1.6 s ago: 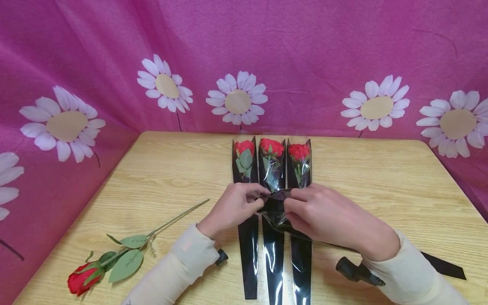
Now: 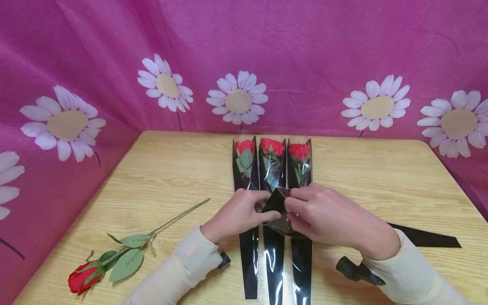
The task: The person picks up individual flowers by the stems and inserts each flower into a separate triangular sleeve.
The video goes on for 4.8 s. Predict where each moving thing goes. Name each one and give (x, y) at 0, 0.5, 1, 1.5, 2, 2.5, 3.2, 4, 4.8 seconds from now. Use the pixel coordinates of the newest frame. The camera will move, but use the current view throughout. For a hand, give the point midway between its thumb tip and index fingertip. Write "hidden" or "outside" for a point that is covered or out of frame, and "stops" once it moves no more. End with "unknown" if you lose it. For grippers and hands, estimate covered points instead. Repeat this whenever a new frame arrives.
red rose with green stem: (126, 249) (126, 249) (126, 249) (126, 249) (126, 249) (126, 249) (133, 241) (152, 205) (168, 192)
black triangular flower sleeve: (345, 224) (346, 233) (346, 236) (346, 237) (348, 237) stops
left hand: (278, 211) (275, 195) (243, 182) (221, 186) (186, 199) (167, 217) (165, 220) (184, 196) (189, 204)

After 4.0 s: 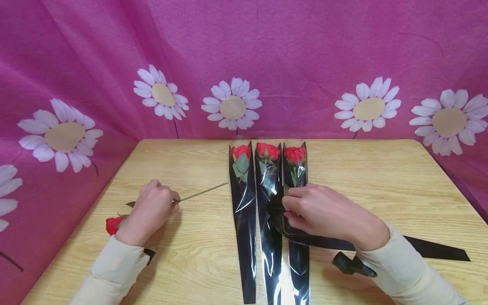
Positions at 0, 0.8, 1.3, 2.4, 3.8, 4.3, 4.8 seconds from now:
red rose with green stem: (149, 212) (164, 198) (185, 191) (190, 181) (195, 182) (197, 172) (206, 160)
left hand: (181, 202) (187, 210) (192, 208) (187, 162) (196, 174) (199, 159) (208, 148)

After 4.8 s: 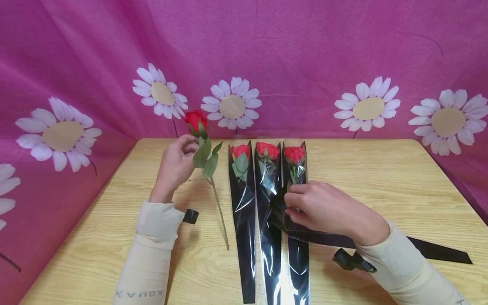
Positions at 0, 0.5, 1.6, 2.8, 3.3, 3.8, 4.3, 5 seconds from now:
red rose with green stem: (206, 159) (208, 152) (193, 142) (238, 160) (251, 167) (267, 173) (280, 183) (289, 189)
left hand: (208, 147) (207, 138) (185, 129) (231, 143) (244, 150) (261, 158) (275, 169) (283, 174)
right hand: (293, 211) (293, 210) (295, 207) (297, 202) (297, 201) (297, 201) (295, 207) (294, 205)

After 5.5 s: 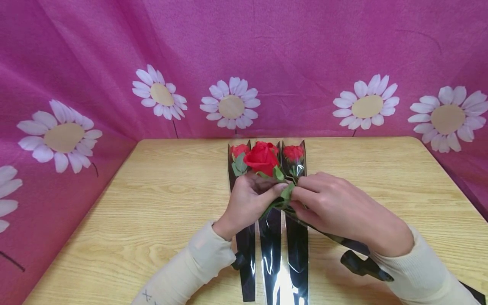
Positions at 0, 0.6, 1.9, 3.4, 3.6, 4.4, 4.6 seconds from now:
red rose with green stem: (294, 193) (302, 204) (305, 200) (307, 188) (307, 188) (323, 199) (327, 201)
black triangular flower sleeve: (355, 237) (357, 233) (359, 222) (364, 214) stops
left hand: (285, 180) (290, 186) (288, 183) (255, 158) (253, 157) (277, 178) (281, 182)
right hand: (293, 204) (295, 205) (298, 200) (314, 189) (314, 189) (307, 195) (304, 195)

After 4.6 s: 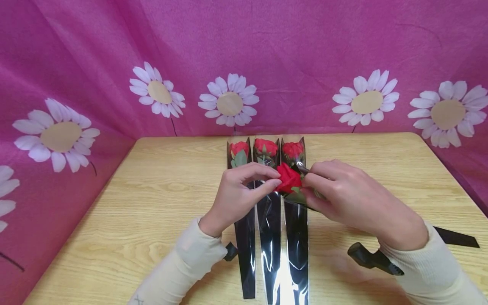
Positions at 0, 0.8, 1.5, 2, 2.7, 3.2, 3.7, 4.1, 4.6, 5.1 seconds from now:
red rose with green stem: (326, 198) (337, 205) (337, 206) (333, 201) (325, 196) (306, 183) (297, 181) (295, 182) (298, 173) (317, 150)
black triangular flower sleeve: (362, 212) (362, 212) (361, 211) (356, 206) (342, 200) (329, 196) (322, 207) (317, 215) (315, 212) (323, 201)
left hand: (280, 180) (293, 193) (273, 174) (292, 195) (294, 187) (278, 171) (267, 162) (267, 159) (274, 163) (275, 165)
right hand: (303, 193) (296, 199) (301, 195) (297, 193) (291, 184) (295, 174) (294, 173) (289, 176) (294, 168) (315, 146)

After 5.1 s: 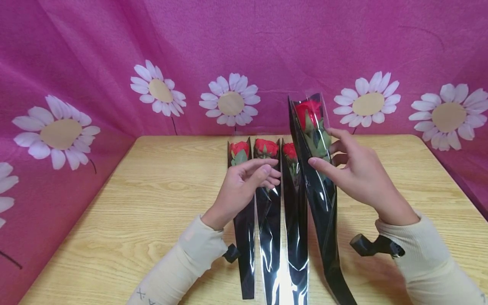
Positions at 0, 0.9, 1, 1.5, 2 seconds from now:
red rose with green stem: (318, 151) (329, 158) (331, 160) (326, 169) hidden
black triangular flower sleeve: (324, 202) (328, 205) (330, 207) (328, 211) hidden
right hand: (316, 147) (329, 150) (329, 153) (327, 158) unknown

